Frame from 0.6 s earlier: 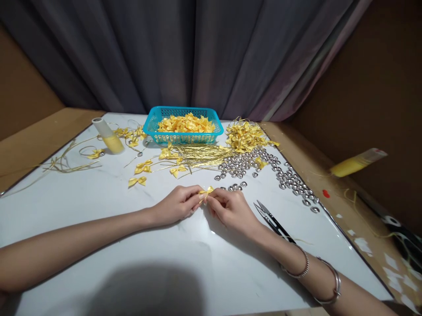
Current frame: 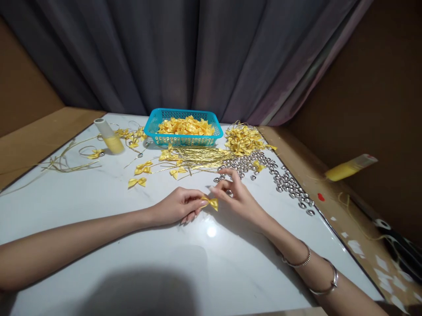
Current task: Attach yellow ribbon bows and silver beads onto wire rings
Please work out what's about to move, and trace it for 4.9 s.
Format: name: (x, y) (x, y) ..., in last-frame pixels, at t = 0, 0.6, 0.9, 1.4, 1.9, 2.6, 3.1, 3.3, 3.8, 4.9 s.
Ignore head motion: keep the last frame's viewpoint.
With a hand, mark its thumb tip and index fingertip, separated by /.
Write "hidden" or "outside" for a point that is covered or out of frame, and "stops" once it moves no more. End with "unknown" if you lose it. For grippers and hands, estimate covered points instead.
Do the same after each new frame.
yellow ribbon bow: (210, 202) (212, 224) (211, 237) (212, 218) (206, 210) (210, 212) (209, 212) (209, 214) (212, 220) (208, 206)
sewing needle with yellow thread: hidden (213, 217) hidden hidden hidden hidden hidden hidden hidden (211, 192)
left hand: (209, 201)/(208, 209) (212, 221)/(199, 232) (209, 233)/(205, 241) (209, 217)/(208, 223) (214, 230)/(210, 215) (211, 203)/(205, 223) (213, 204)/(203, 220) (214, 208)/(212, 224) (214, 212)/(208, 232) (211, 200)/(206, 217)
right hand: (213, 188)/(217, 176) (204, 207)/(204, 188) (210, 193)/(214, 183) (206, 201)/(226, 221) (203, 192)/(217, 219) (206, 193)/(222, 218) (209, 192)/(215, 196) (206, 196)/(210, 189) (206, 201)/(215, 188) (224, 212)/(223, 176)

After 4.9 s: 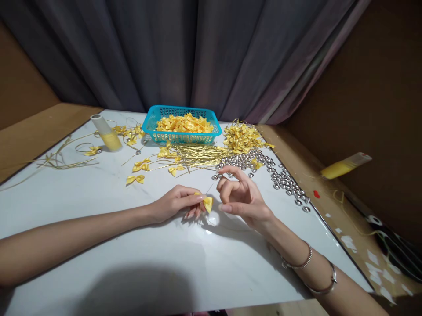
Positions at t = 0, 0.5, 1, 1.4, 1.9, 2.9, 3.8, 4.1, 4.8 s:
yellow ribbon bow: (206, 203) (206, 204) (207, 218) (207, 222) (208, 217) (213, 214) (198, 226) (194, 230) (197, 224)
sewing needle with yellow thread: (209, 189) (209, 190) hidden hidden hidden hidden (208, 214) (208, 213) (210, 209)
left hand: (208, 196)/(204, 213) (207, 198)/(202, 214) (208, 215)/(203, 225) (206, 217)/(201, 231) (208, 216)/(201, 232) (209, 211)/(215, 217) (206, 223)/(194, 232) (205, 232)/(192, 238) (201, 215)/(192, 230)
right hand: (221, 208)/(221, 172) (212, 184)/(215, 188) (199, 202)/(199, 221) (200, 207)/(197, 227) (199, 201)/(201, 227) (206, 194)/(206, 221) (200, 222)/(203, 227) (196, 236)/(197, 239) (211, 204)/(231, 218)

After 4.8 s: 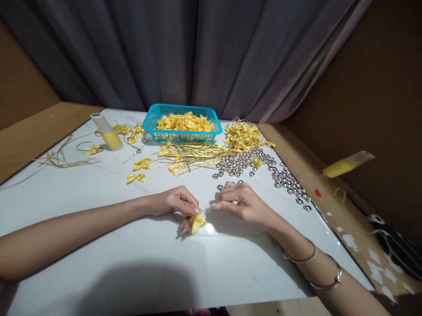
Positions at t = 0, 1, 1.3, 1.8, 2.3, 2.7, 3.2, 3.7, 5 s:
sewing needle with yellow thread: (210, 207) (262, 167) (272, 159) (267, 155) (229, 183) (226, 181) (221, 175) (219, 176) (219, 182)

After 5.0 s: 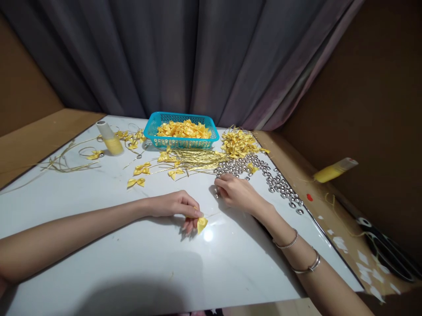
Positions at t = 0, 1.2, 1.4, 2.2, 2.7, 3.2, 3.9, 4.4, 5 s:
yellow ribbon bow: (201, 224) (203, 218) (203, 220) (201, 218) (200, 217) (199, 218) (204, 227) (208, 223) (209, 228)
silver bead: (218, 193) (208, 196) (208, 196) (208, 196) (208, 196) (208, 196) (213, 197) (216, 198) (217, 200)
sewing needle with yellow thread: (216, 186) hidden hidden (204, 194) hidden hidden hidden (287, 140) (327, 136)
left hand: (204, 216)/(194, 230) (204, 212)/(197, 224) (205, 213)/(197, 224) (205, 212)/(196, 224) (202, 209)/(196, 221) (201, 211)/(195, 222) (204, 221)/(202, 228) (206, 218)/(207, 220) (205, 225)/(209, 228)

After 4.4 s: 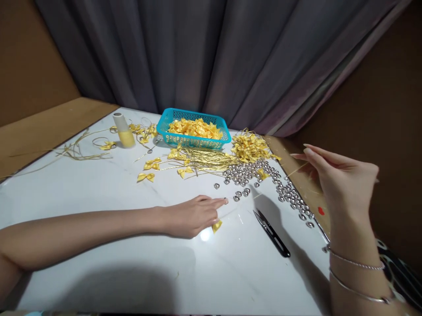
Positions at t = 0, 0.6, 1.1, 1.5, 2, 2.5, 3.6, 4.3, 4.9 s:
sewing needle with yellow thread: (310, 150) (360, 150) (292, 156) (213, 184) (236, 172) (246, 169) (235, 185) (236, 198) (231, 201)
left hand: (215, 222)/(214, 222) (214, 228)/(216, 231) (215, 226)/(219, 223) (215, 223)/(219, 217) (214, 224)/(223, 219) (215, 228)/(226, 224) (215, 223)/(219, 219) (214, 222)/(214, 221) (215, 225)/(219, 222)
right hand: (306, 149)/(304, 146) (331, 145)/(324, 139) (287, 159)/(284, 153) (215, 184)/(213, 187) (236, 171)/(234, 174) (247, 172)/(245, 170) (238, 187)/(235, 189) (244, 199)/(242, 204) (243, 200)/(239, 208)

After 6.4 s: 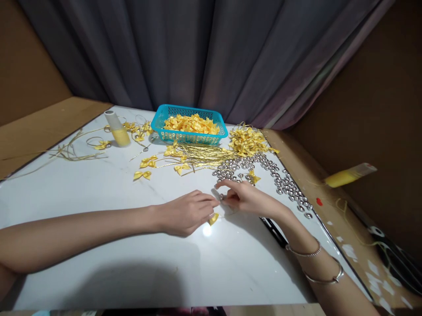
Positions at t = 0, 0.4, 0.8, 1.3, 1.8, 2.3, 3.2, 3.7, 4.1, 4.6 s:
yellow ribbon bow: (213, 218) (212, 215) (215, 206) (208, 199) (207, 189) (206, 183) stops
silver bead: (222, 197) (224, 195) (233, 190) (219, 195) (205, 200) (206, 191) (198, 197) stops
sewing needle with yellow thread: (223, 197) (237, 185) (250, 173) (275, 150) hidden hidden (209, 188) (212, 190) (208, 190) (208, 189)
left hand: (211, 217)/(211, 218) (210, 214)/(213, 214) (211, 207)/(214, 206) (206, 199)/(210, 199) (203, 187)/(207, 191) (205, 180)/(207, 185) (204, 177)/(201, 186) stops
right hand: (230, 200)/(216, 193) (230, 200)/(223, 203) (237, 194)/(233, 198) (277, 150)/(281, 153) unknown

